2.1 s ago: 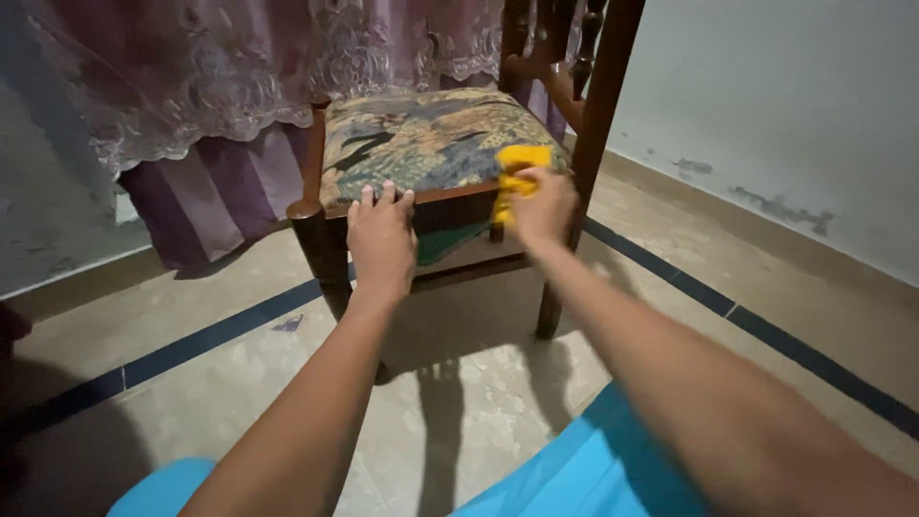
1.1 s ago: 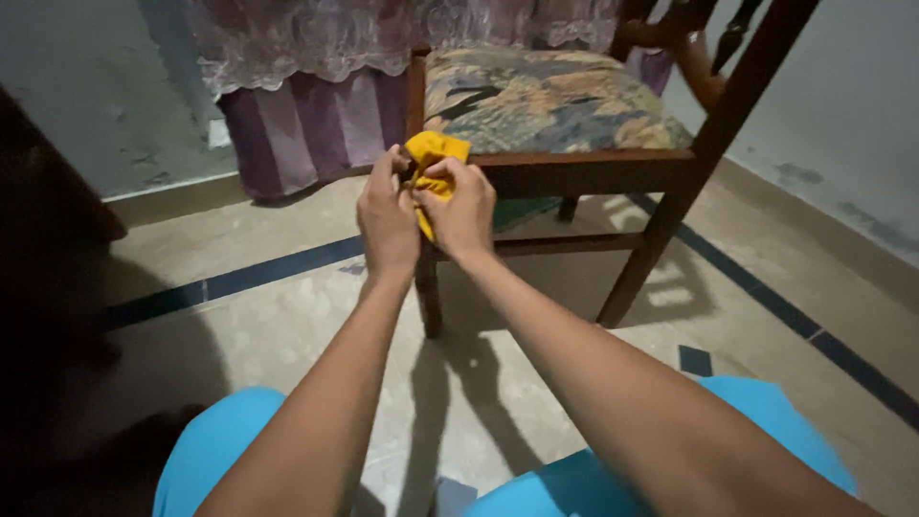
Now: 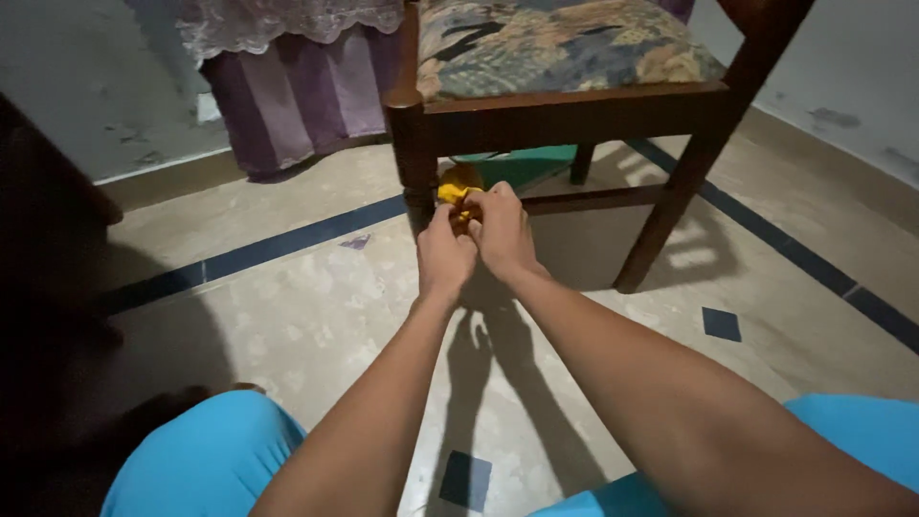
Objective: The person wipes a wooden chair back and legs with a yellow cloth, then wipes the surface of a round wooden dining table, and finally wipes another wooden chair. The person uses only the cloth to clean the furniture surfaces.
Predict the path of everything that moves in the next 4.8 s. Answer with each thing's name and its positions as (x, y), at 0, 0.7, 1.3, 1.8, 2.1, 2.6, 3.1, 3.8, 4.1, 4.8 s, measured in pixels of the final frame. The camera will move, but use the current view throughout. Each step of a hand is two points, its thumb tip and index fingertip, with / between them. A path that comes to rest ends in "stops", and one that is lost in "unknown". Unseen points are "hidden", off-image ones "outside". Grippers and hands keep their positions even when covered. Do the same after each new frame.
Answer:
yellow cloth: (457, 190) (596, 188) (655, 149) (546, 135) (474, 158) (446, 140) (457, 194) (450, 197) (436, 175) (453, 235)
left hand: (465, 227)/(456, 206) (514, 246)/(516, 207) (497, 254)/(506, 216) (491, 201)/(490, 188) (432, 175)/(424, 197) (423, 145)/(412, 137) (415, 132)/(422, 133) (412, 137)/(425, 153) (399, 140)/(410, 151) (412, 146)/(420, 155)
right hand: (475, 223)/(469, 200) (597, 214)/(599, 192) (652, 173)/(679, 149) (546, 157)/(570, 142) (481, 180)/(493, 153) (454, 178)/(453, 137) (464, 194)/(459, 180) (439, 197)/(453, 181) (427, 181)/(440, 147) (444, 200)/(454, 195)

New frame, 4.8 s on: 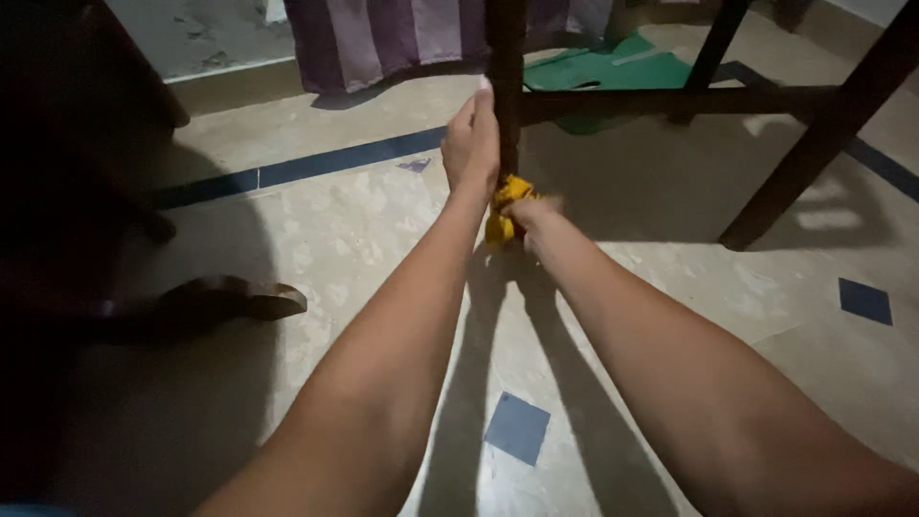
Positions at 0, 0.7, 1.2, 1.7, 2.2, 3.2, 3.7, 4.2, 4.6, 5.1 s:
yellow cloth: (507, 205) (505, 132) (524, 226) (516, 116) (600, 85) (664, 112) (521, 128) (554, 118) (624, 137) (559, 211)
wooden chair with floral seat: (675, 79) (675, 79) (675, 79) (675, 79) (675, 79) (718, 79) (602, 103) (581, 111) (616, 82) (533, 109)
left hand: (479, 87)/(484, 99) (475, 112)/(489, 121) (494, 124)/(501, 131) (484, 119)/(488, 149) (582, 96)/(540, 72) (603, 131)/(614, 90) (494, 96)/(484, 113) (526, 111)/(516, 114) (585, 126)/(573, 123) (534, 216)/(538, 196)
right hand: (503, 160)/(516, 155) (503, 144)/(522, 126) (521, 231)/(524, 218) (511, 121)/(513, 117) (612, 100)/(622, 92) (687, 138)/(692, 93) (533, 152)/(537, 109) (553, 147)/(558, 113) (623, 168)/(635, 132) (557, 248)/(563, 201)

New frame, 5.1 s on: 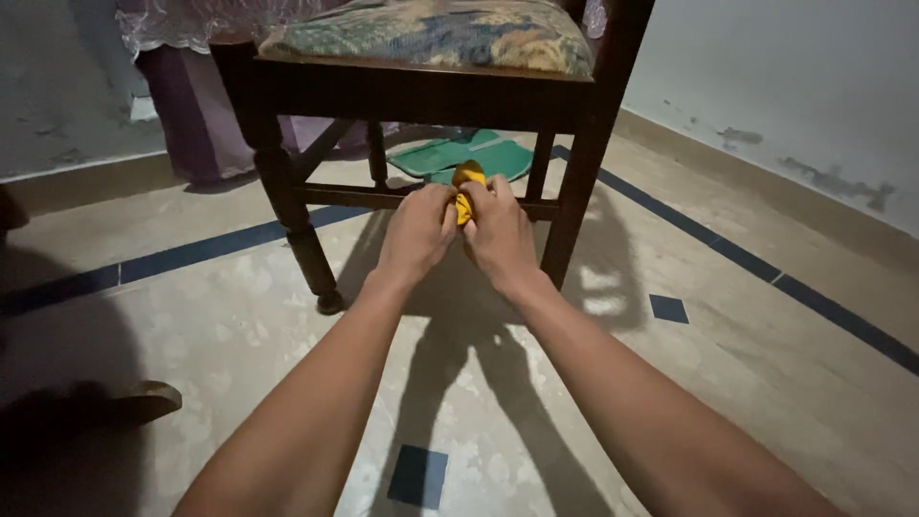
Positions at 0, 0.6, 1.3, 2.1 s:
yellow cloth: (465, 192) (618, 196) (608, 179) (561, 219)
wooden chair with floral seat: (428, 98) (485, 91) (501, 81) (485, 79)
left hand: (451, 202)/(451, 191) (542, 219)/(549, 191) (579, 187)/(580, 171) (548, 182)/(556, 155)
right hand: (470, 218)/(466, 185) (605, 233)/(621, 198) (601, 197)/(623, 169) (560, 220)/(570, 215)

